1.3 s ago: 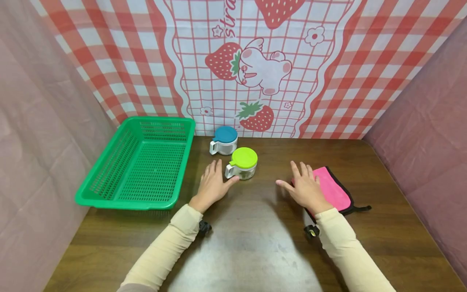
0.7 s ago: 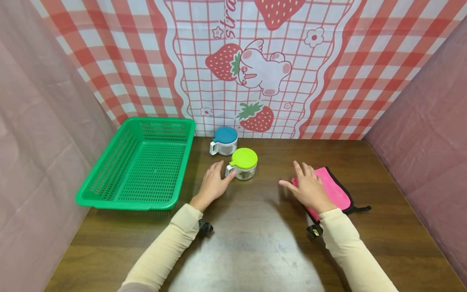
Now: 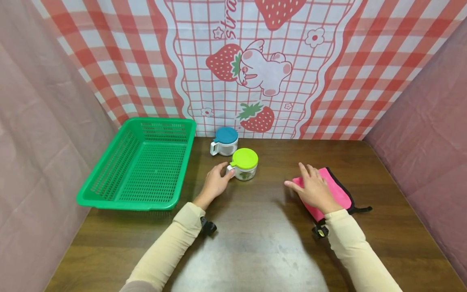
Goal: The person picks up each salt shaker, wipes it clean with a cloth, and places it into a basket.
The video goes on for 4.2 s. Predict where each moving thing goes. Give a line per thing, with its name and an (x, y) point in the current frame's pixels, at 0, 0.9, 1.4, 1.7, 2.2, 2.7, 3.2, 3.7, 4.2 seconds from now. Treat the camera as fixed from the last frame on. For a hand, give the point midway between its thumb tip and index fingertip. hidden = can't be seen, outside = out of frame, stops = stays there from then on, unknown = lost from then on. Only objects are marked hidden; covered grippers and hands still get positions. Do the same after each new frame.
pink cloth with black trim: (333, 191) (333, 191) (333, 191) (333, 191) (333, 191) (314, 193) (315, 195) (317, 190) (317, 191)
right hand: (297, 172) (305, 175) (310, 179) (314, 181) (317, 185) (316, 189) (317, 186) stops

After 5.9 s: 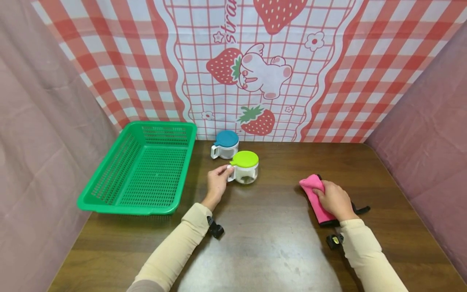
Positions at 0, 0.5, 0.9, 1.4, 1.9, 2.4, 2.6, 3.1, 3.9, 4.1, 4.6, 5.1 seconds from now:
glass salt shaker with lime green lid: (245, 167) (244, 167) (244, 168) (244, 168) (247, 171) (248, 174) (248, 174) (250, 175) stops
pink cloth with black trim: (317, 200) (317, 200) (317, 200) (313, 199) (309, 196) (306, 194) (303, 193) (299, 190) (292, 190) (290, 191) (284, 193) (282, 193)
right hand: (319, 188) (320, 187) (320, 186) (317, 182) (313, 179) (308, 177) (306, 176) (303, 174) (294, 173) (293, 174) (285, 176) (283, 177)

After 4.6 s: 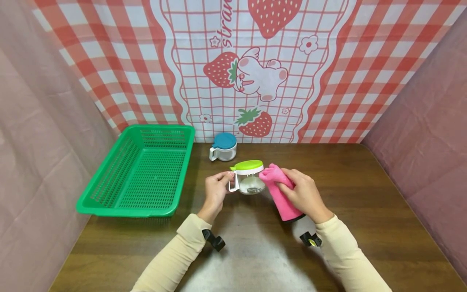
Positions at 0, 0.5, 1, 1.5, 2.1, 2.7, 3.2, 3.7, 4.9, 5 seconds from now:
pink cloth with black trim: (281, 193) (279, 193) (273, 194) (272, 194) (269, 194) (266, 196) (265, 202) (264, 195) (257, 204) (257, 204)
right hand: (282, 177) (280, 177) (275, 177) (273, 176) (269, 177) (265, 180) (263, 186) (260, 177) (254, 188) (255, 188)

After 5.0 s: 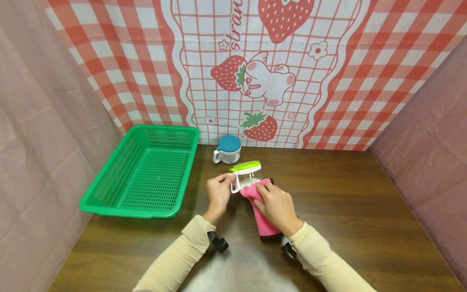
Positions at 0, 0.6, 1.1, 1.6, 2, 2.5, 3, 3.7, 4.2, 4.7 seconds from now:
pink cloth with black trim: (260, 208) (267, 209) (272, 199) (271, 196) (266, 199) (266, 200) (271, 198) (275, 194) (267, 196) (267, 197)
right hand: (258, 193) (266, 191) (272, 179) (271, 176) (266, 178) (267, 178) (270, 177) (274, 174) (266, 176) (266, 176)

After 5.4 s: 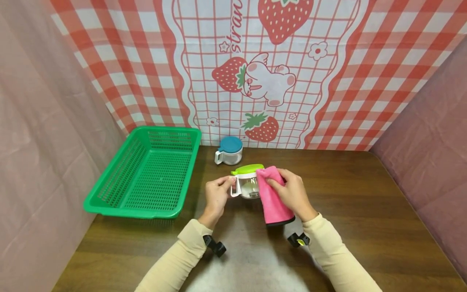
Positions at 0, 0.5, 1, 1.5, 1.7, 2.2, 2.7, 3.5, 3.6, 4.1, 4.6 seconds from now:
glass salt shaker with lime green lid: (249, 181) (249, 181) (252, 183) (253, 185) (253, 184) (256, 186) (261, 189) (255, 184) (254, 183) (251, 182) (249, 181)
pink cloth with black trim: (274, 197) (276, 196) (279, 195) (279, 196) (279, 195) (278, 202) (275, 213) (282, 199) (282, 199) (281, 196) (277, 199)

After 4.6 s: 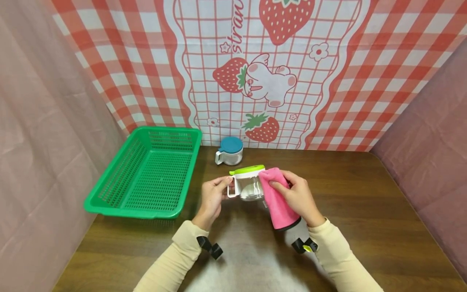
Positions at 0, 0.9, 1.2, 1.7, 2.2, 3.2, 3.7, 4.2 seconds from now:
glass salt shaker with lime green lid: (250, 182) (252, 184) (252, 183) (254, 182) (254, 182) (262, 185) stops

